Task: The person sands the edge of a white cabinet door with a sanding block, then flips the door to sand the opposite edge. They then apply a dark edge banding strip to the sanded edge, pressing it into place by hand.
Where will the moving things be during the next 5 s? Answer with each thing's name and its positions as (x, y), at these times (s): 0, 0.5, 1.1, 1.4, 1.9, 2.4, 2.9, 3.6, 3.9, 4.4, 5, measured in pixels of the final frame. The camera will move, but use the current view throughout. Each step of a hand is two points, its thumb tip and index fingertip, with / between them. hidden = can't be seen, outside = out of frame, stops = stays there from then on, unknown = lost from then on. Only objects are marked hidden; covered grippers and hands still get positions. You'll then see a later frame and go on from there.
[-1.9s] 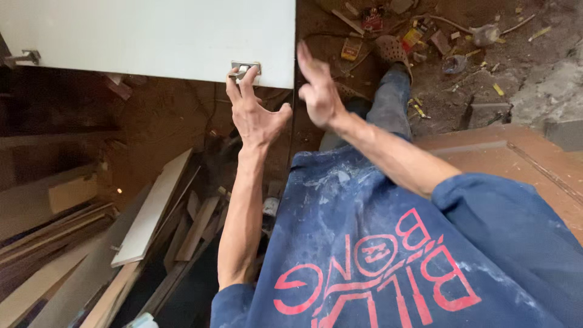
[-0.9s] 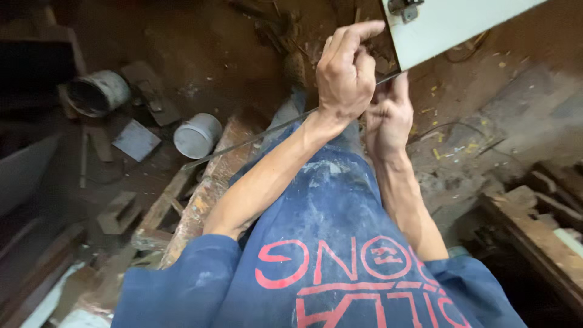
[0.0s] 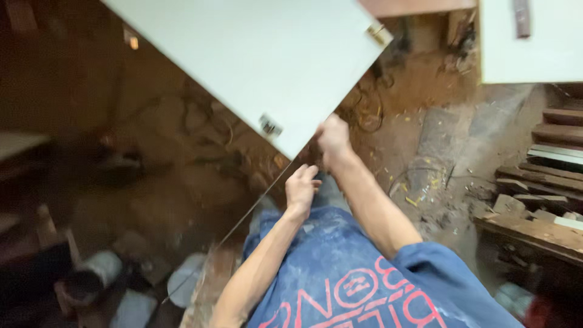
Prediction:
dark edge banding strip: (290, 165) (273, 170) (252, 147) (253, 148) (259, 136) (253, 146) (225, 175) (210, 144) stops
left hand: (308, 166)/(308, 164) (256, 175)/(264, 173) (247, 159)/(245, 153) (247, 161)/(243, 155) (250, 153)/(248, 147) (245, 171)/(245, 169) (235, 150)/(230, 143) (233, 165)/(226, 161) (260, 161)/(254, 156) (303, 138)/(298, 131) (321, 109)/(316, 107)
right hand: (316, 128)/(314, 119) (327, 125)/(323, 112) (246, 163)/(234, 157) (230, 172)/(223, 170) (233, 170)/(226, 168) (238, 137)/(243, 131) (248, 126)/(243, 116) (299, 109)/(295, 106) (384, 110)/(379, 106) (369, 141)/(369, 141) (337, 115)/(336, 114)

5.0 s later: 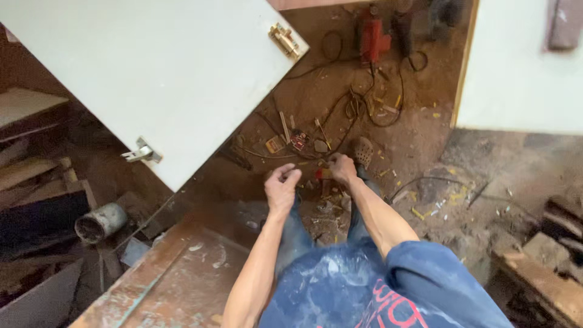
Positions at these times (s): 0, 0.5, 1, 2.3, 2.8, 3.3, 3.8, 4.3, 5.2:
white cabinet door with hinges and brass latch: (155, 68) (155, 68) (155, 68) (155, 68) (155, 68) (155, 68) (250, 88) (246, 114) (207, 73)
dark edge banding strip: (173, 195) (173, 195) (173, 195) (173, 195) (173, 195) (196, 220) (249, 180) (245, 177) (191, 191)
scissors with tan handles: hidden hidden (343, 112) (257, 174) (252, 184) (261, 191) (289, 129) (278, 112) (276, 157)
left hand: (297, 173)/(293, 167) (320, 138)/(317, 134) (311, 131)/(307, 131) (226, 249)/(223, 238) (204, 252)/(202, 241) (171, 240)/(157, 238) (183, 169)/(194, 171) (191, 154)/(199, 161) (135, 179)/(135, 168)
right hand: (329, 160)/(329, 157) (330, 118)/(332, 118) (323, 90)/(324, 93) (239, 172)/(237, 179) (224, 187)/(242, 175) (244, 195)/(253, 182) (265, 132)/(279, 130) (252, 113)/(271, 113) (257, 164)/(268, 165)

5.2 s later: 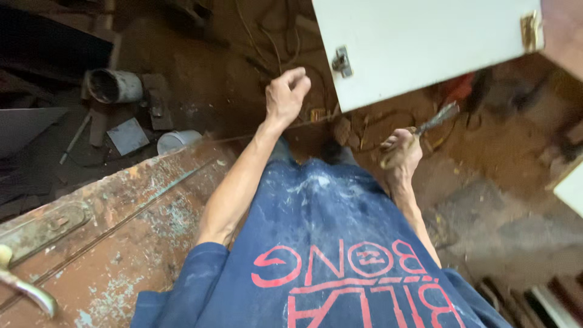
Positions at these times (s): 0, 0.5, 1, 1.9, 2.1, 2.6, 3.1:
white cabinet door with hinges and brass latch: (424, 41) (395, 5) outside outside outside (408, 8) (408, 71)
dark edge banding strip: (335, 117) (343, 123) (346, 118) (380, 112) (378, 112) stops
scissors with tan handles: (419, 133) (416, 116) (420, 102) (458, 88) (456, 88) (454, 90) (450, 97)
left hand: (307, 80)/(302, 70) (330, 69)/(320, 69) (339, 70)/(337, 75) (367, 64)/(359, 72) (371, 65)/(366, 71) (371, 60)/(364, 69) (372, 65)/(366, 70)
right hand: (406, 129)/(397, 134) (397, 100)/(390, 106) (398, 82)/(402, 92) (433, 70)/(435, 81) (431, 71)/(434, 82) (427, 75)/(434, 83) (434, 82)/(432, 87)

